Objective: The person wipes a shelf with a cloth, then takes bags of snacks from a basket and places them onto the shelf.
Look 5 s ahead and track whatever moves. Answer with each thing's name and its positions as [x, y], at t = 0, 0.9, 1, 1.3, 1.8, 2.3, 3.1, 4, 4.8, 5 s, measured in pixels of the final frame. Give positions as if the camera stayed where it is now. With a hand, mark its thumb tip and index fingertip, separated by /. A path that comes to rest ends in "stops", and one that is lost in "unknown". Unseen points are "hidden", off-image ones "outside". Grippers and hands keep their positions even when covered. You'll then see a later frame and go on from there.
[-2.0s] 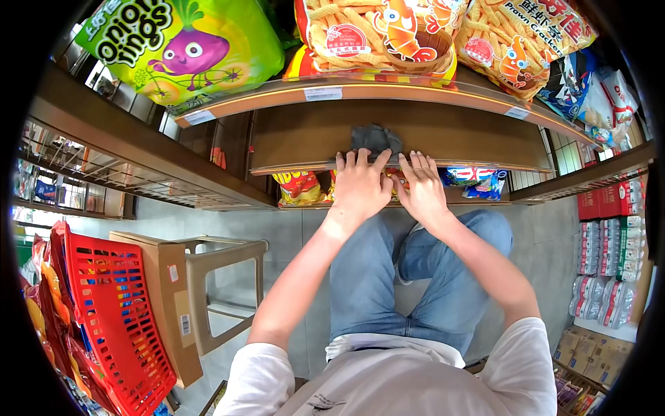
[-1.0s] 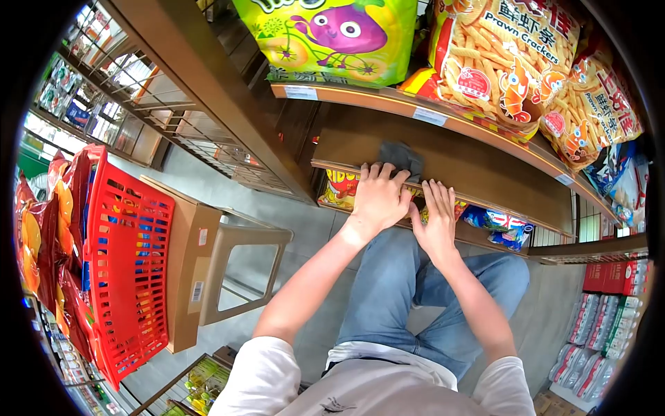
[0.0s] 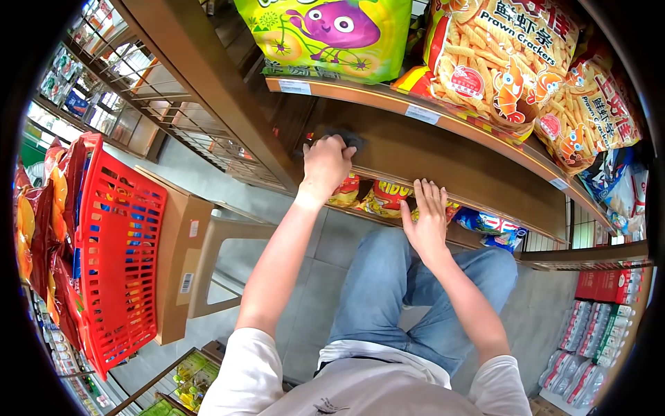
dark gray cloth: [341, 141] [325, 142] [327, 142] [333, 149] [339, 155] [350, 156] [344, 160] [379, 160] [415, 179] [413, 177]
left hand: [352, 150]/[341, 149] [322, 160]/[319, 151] [320, 157]/[320, 149] [319, 163]/[327, 152] [326, 166]/[339, 159] [353, 172]/[354, 162] [380, 170]/[384, 168] [405, 177]/[408, 171] [436, 185]/[437, 180] [436, 186]/[437, 180]
right hand: [407, 202]/[419, 182] [407, 195]/[420, 173] [407, 196]/[420, 173] [406, 195]/[421, 173] [405, 195]/[420, 173] [405, 195]/[421, 173] [405, 196]/[421, 172] [479, 203]/[476, 179] [476, 215]/[478, 191] [475, 216]/[477, 192]

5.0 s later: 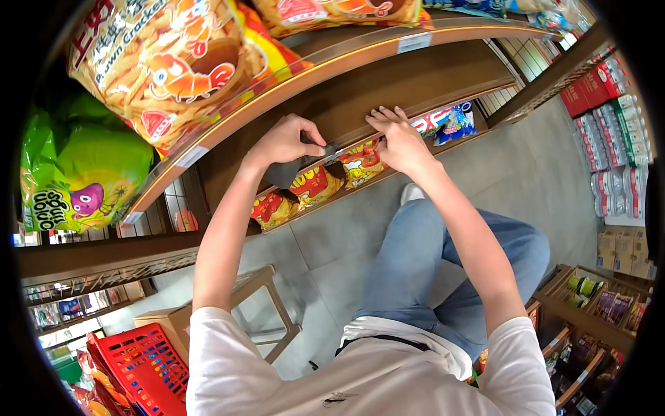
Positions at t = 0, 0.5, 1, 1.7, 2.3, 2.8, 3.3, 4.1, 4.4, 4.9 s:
dark gray cloth: [293, 164] [292, 162] [292, 164] [303, 160] [341, 140] [358, 134] [395, 114] [378, 110] [385, 108] [395, 106]
left hand: [320, 152]/[318, 145] [317, 153]/[317, 146] [316, 153]/[317, 146] [323, 147]/[321, 141] [368, 126]/[367, 121] [381, 122]/[381, 115] [407, 111]/[405, 105] [407, 114]/[404, 109] [403, 116]/[402, 111] [420, 107]/[418, 102]
right hand: [386, 141]/[370, 118] [326, 205]/[308, 175] [304, 213]/[287, 182] [436, 121]/[433, 95] [437, 122]/[433, 94] [439, 124]/[433, 95] [438, 124]/[434, 95] [436, 132]/[431, 106] [433, 145]/[424, 118] [436, 149]/[425, 119]

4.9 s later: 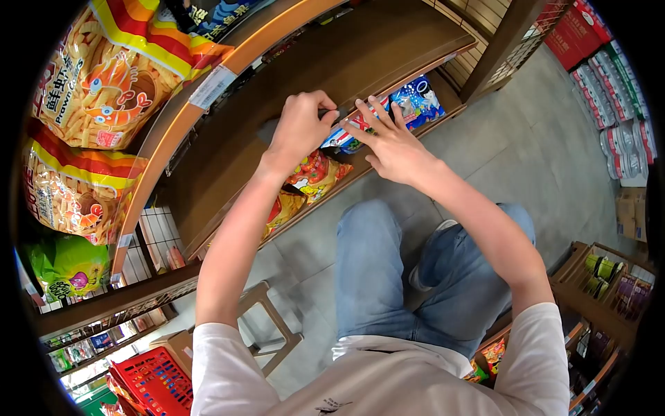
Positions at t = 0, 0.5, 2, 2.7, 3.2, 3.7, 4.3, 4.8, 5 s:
dark gray cloth: [301, 123] [332, 108] [328, 103] [341, 96] [340, 98] [341, 98] [375, 76] [378, 73] [380, 73]
left hand: [333, 113]/[330, 108] [345, 103]/[342, 98] [348, 105]/[343, 101] [362, 96]/[356, 92] [361, 97]/[356, 94] [361, 97]/[356, 92] [396, 74]/[392, 68] stops
right hand: [372, 153]/[346, 124] [374, 141]/[356, 119] [431, 59]/[436, 48] [431, 60]/[437, 50] [400, 118]/[391, 91] [398, 110]/[386, 94] [400, 116]/[388, 101] [466, 59]/[464, 35] [467, 60]/[463, 36]

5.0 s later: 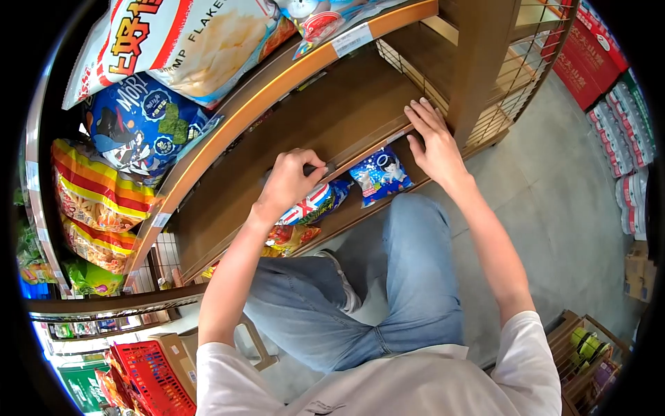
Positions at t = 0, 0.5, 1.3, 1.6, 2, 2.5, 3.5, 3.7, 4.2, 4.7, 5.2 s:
dark gray cloth: [303, 172] [312, 175] [312, 177] [310, 177] [315, 174] [334, 164] [369, 146] [372, 140] [380, 106] [398, 111] [430, 175]
left hand: [322, 170]/[319, 166] [339, 163]/[335, 158] [336, 161]/[335, 157] [337, 161]/[334, 157] [339, 161]/[335, 156] [360, 146]/[356, 142] [397, 122]/[395, 116] [400, 120]/[398, 116] [433, 103]/[431, 98] [413, 92]/[407, 84] [390, 189]/[381, 157]
right hand: [415, 137]/[409, 109] [415, 137]/[409, 112] [314, 223]/[296, 198] [297, 231]/[280, 206] [405, 131]/[414, 111] [399, 129]/[411, 107] [404, 130]/[426, 120] [403, 132]/[422, 121] [400, 142]/[419, 119] [413, 145]/[423, 124] [434, 169]/[446, 154]

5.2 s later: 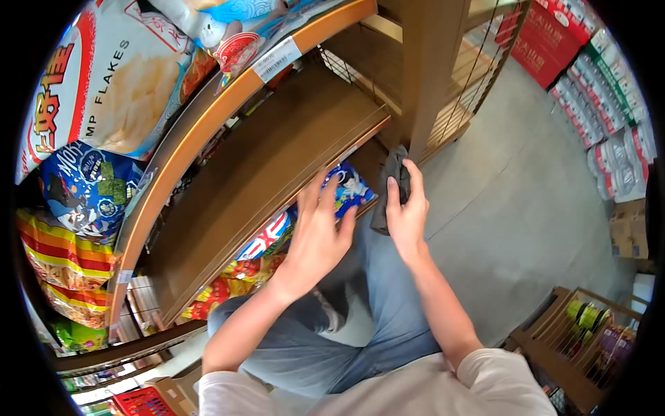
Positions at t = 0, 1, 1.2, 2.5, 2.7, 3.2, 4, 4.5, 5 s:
dark gray cloth: [391, 187] [357, 174] [350, 180] [323, 199] [326, 187] [327, 193] [308, 219] [294, 235] [285, 244]
left hand: [348, 212]/[334, 179] [322, 241]/[293, 201] [322, 241]/[293, 202] [303, 233]/[295, 201] [304, 228]/[294, 201] [296, 231]/[290, 204] [263, 231]/[268, 218] [259, 232]/[266, 223] [255, 236]/[262, 222]
right hand: [394, 181]/[405, 162] [363, 170]/[366, 147] [354, 179]/[356, 156] [322, 195]/[336, 170] [320, 195]/[337, 170] [315, 195]/[337, 169] [301, 218]/[317, 187] [291, 239]/[294, 208] [282, 247]/[284, 219]

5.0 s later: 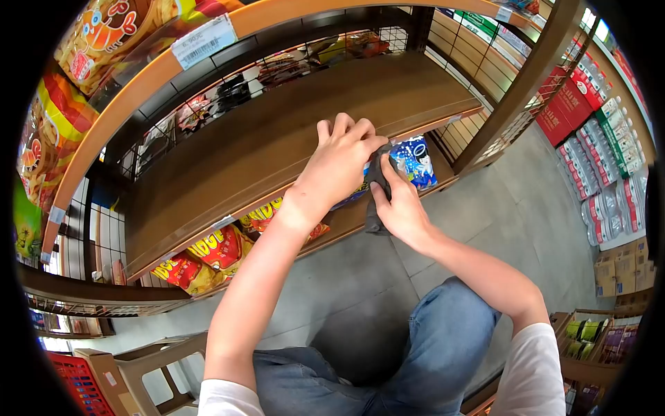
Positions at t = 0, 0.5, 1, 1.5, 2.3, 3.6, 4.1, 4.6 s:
dark gray cloth: [377, 185] [374, 189] [355, 202] [337, 220] [304, 220] [243, 248] [233, 263] [228, 254]
left hand: [359, 156]/[380, 140] [305, 198]/[314, 170] [312, 202]/[318, 171] [311, 210]/[316, 172] [210, 263]/[210, 223] [206, 256]/[209, 226] [254, 294]/[223, 252] [230, 269]/[212, 251]
right hand: [376, 186]/[385, 156] [372, 189]/[380, 156] [352, 201]/[358, 166] [330, 213]/[333, 178] [305, 225]/[301, 188] [254, 257]/[238, 218] [231, 283]/[228, 248] [234, 222]/[217, 203]

